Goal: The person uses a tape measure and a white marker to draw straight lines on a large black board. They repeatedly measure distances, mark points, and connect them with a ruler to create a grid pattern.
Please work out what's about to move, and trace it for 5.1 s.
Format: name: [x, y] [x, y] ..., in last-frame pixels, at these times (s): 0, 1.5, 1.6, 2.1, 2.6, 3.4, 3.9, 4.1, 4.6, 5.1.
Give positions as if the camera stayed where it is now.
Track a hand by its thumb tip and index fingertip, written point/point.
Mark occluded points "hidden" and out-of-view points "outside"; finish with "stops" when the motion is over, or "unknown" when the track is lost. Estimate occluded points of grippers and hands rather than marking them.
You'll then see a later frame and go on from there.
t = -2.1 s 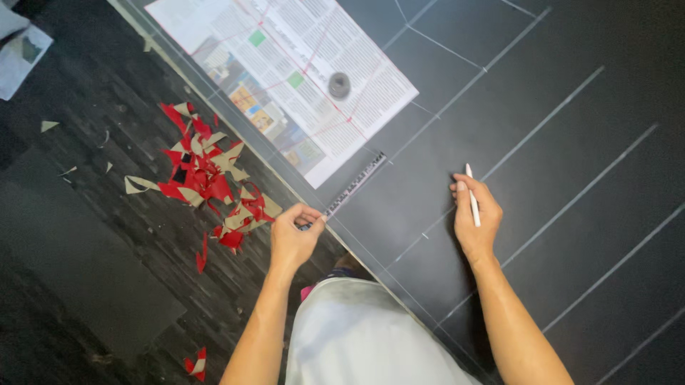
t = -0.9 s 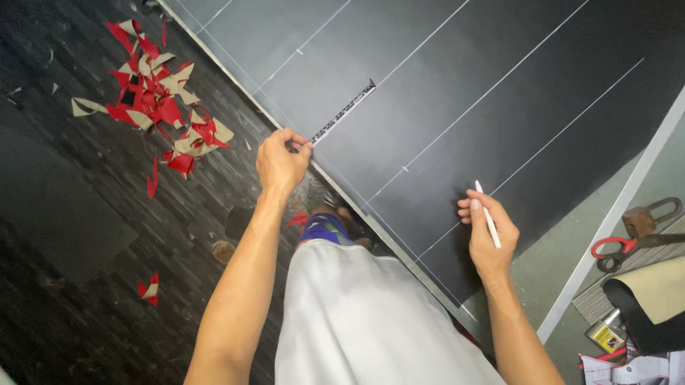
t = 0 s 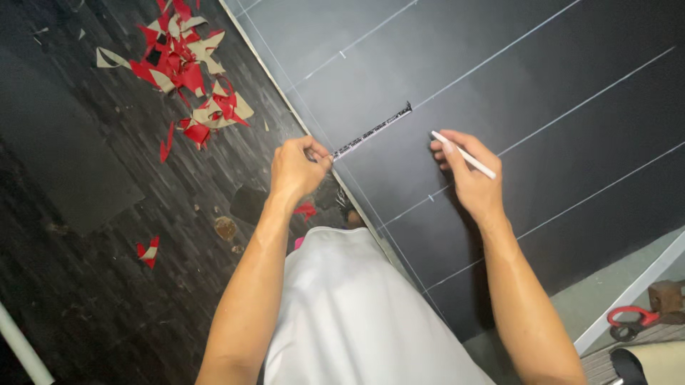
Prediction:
tape measure: [366, 136] [368, 145] [368, 144] [367, 145] [367, 150] [349, 123] [423, 209] [422, 201] [418, 200] [416, 199]
white marker pen: [463, 154] [450, 125] [451, 126] [448, 121] [450, 125] [470, 139] [508, 197] [506, 196] [498, 195] [496, 193]
left hand: [329, 160]/[324, 158] [335, 170]/[329, 168] [334, 170]/[329, 169] [333, 172]/[328, 170] [333, 174]/[327, 172] [317, 150]/[312, 148] [387, 232]/[382, 230] [384, 226]/[378, 225] stops
right hand: [447, 146]/[441, 135] [430, 123]/[426, 117] [430, 125]/[426, 120] [429, 125]/[423, 120] [430, 128]/[425, 123] [449, 135]/[448, 125] [490, 186]/[490, 174] [486, 187]/[485, 174] [478, 186]/[477, 174] [478, 186]/[476, 174]

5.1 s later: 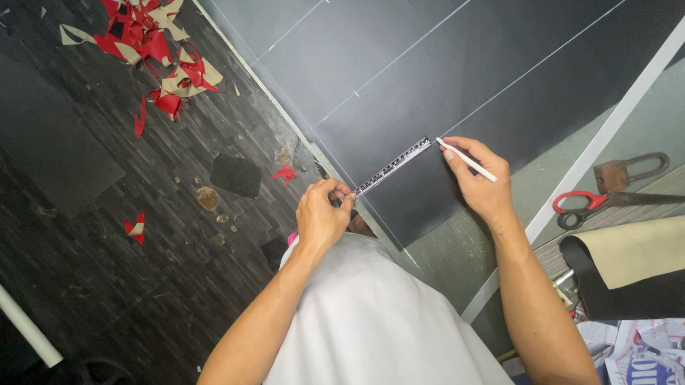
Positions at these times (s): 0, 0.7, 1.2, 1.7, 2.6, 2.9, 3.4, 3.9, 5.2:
tape measure: [387, 169] [389, 171] [390, 174] [389, 177] [416, 227] [400, 230] [335, 127] outside outside
white marker pen: [467, 159] [470, 162] [472, 160] [468, 163] [493, 231] [475, 251] [437, 172] outside [363, 1]
left hand: [352, 197]/[347, 196] [354, 198]/[349, 198] [357, 201]/[351, 200] [355, 203]/[350, 202] [371, 230]/[370, 228] [360, 221]/[358, 217] [272, 94]/[270, 86] outside outside
right hand: [448, 153]/[447, 141] [448, 157]/[447, 147] [449, 155]/[447, 150] [448, 159]/[445, 156] [474, 217]/[471, 204] [450, 238]/[456, 227] [409, 163]/[414, 153] outside outside

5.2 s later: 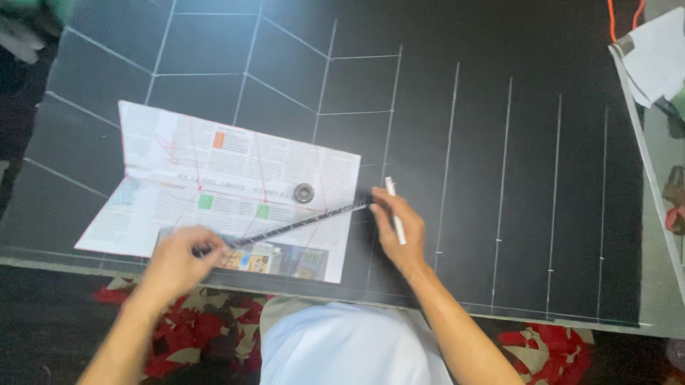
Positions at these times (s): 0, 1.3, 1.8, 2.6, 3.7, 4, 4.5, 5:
tape measure: [293, 226] [397, 205] [404, 203] stops
white marker pen: [395, 211] [506, 234] [429, 231] [460, 200] [443, 197] [441, 196] [439, 192] [465, 141]
left hand: [224, 250]/[221, 247] [374, 271]/[371, 275] [380, 271]/[375, 275] [382, 270]/[379, 273] stops
right hand: [376, 207]/[377, 193] [484, 234]/[479, 220] [414, 237]/[403, 226] [437, 201]/[426, 189] [426, 204]/[421, 198] [426, 203]/[421, 198] [427, 197]/[422, 193] [448, 144]/[443, 142]

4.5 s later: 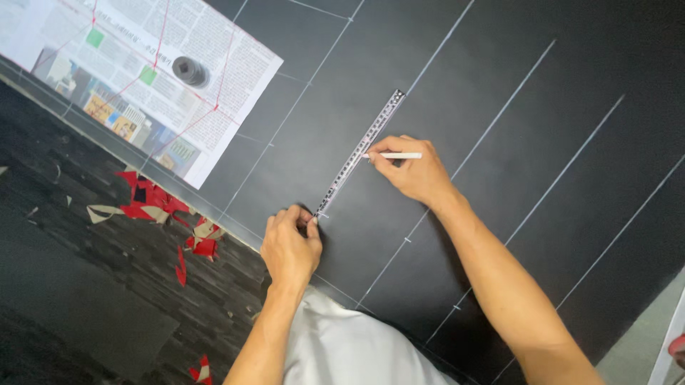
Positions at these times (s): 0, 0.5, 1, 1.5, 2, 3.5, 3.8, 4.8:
tape measure: [358, 153] [356, 157] [358, 157] [362, 162] [361, 162] [349, 140] [356, 141] [378, 158]
white marker pen: [393, 155] [442, 103] [445, 98] [448, 104] [447, 103] [507, 201] [503, 202] [420, 164]
left hand: [314, 223]/[308, 223] [314, 225]/[308, 227] [316, 223]/[310, 226] [317, 227]/[311, 228] [318, 227]/[311, 231] [311, 203]/[305, 204] [312, 206]/[309, 208] [336, 224]/[330, 227]
right hand: [377, 156]/[375, 152] [421, 101]/[418, 98] [423, 98]/[421, 94] [426, 101]/[424, 99] [425, 101]/[422, 100] [482, 194]/[475, 188] [478, 194]/[471, 188] [402, 166]/[398, 159]

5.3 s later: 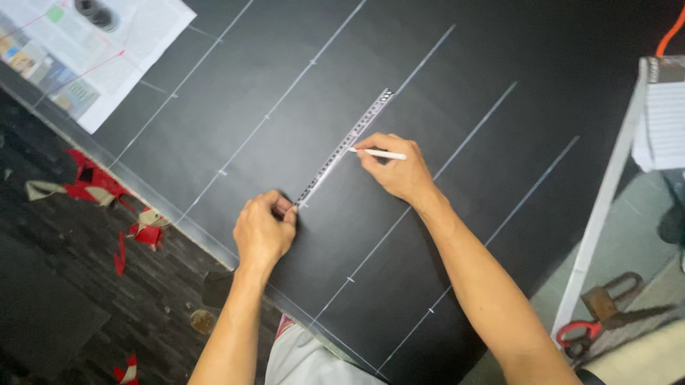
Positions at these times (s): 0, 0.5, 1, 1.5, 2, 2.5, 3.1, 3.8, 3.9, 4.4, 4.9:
tape measure: [342, 148] [343, 150] [340, 152] [343, 153] [342, 155] [340, 155] [337, 139] [336, 153] [337, 154] [331, 153] [328, 157]
white marker pen: [378, 153] [379, 155] [435, 106] [430, 107] [430, 108] [426, 105] [440, 162] [464, 191] [454, 191] [390, 172] [363, 163]
left hand: [293, 212]/[287, 213] [293, 213]/[286, 214] [292, 213]/[285, 216] [293, 215]/[286, 218] [293, 216]/[286, 219] [293, 219]/[286, 223] [290, 197]/[284, 201] [291, 214]/[284, 216] [290, 214]/[284, 216] [286, 217]/[280, 218] [284, 221]/[278, 221]
right hand: [362, 155]/[360, 148] [362, 157]/[361, 153] [416, 99]/[413, 95] [413, 105]/[407, 101] [409, 106]/[407, 103] [406, 106]/[404, 105] [419, 153]/[416, 150] [443, 181]/[441, 177] [434, 182]/[432, 177] [371, 170]/[369, 161] [346, 164]/[341, 155]

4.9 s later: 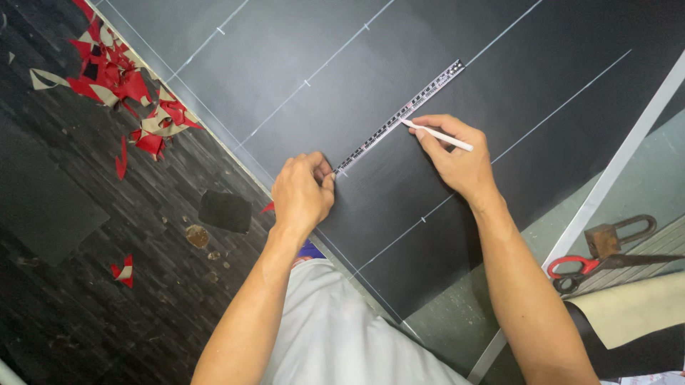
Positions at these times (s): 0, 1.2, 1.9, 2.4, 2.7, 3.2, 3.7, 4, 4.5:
tape measure: [395, 119] [395, 121] [396, 120] [397, 124] [396, 125] [395, 125] [391, 131] [403, 129] [465, 165]
white marker pen: [438, 135] [440, 133] [503, 82] [500, 82] [499, 81] [499, 77] [497, 81] [534, 67] [561, 131]
left hand: [331, 177]/[326, 176] [332, 179]/[326, 179] [332, 180]/[326, 179] [336, 183]/[330, 183] [338, 184]/[331, 184] [337, 185]/[330, 186] [334, 190]/[326, 189] [339, 187]/[332, 187] [394, 219]/[389, 220]
right hand: [419, 132]/[414, 121] [418, 131]/[416, 126] [482, 78]/[478, 73] [482, 80]/[477, 77] [479, 82]/[476, 79] [475, 78]/[473, 76] [472, 83]/[473, 81] [510, 61]/[510, 54] [552, 114]/[553, 102]

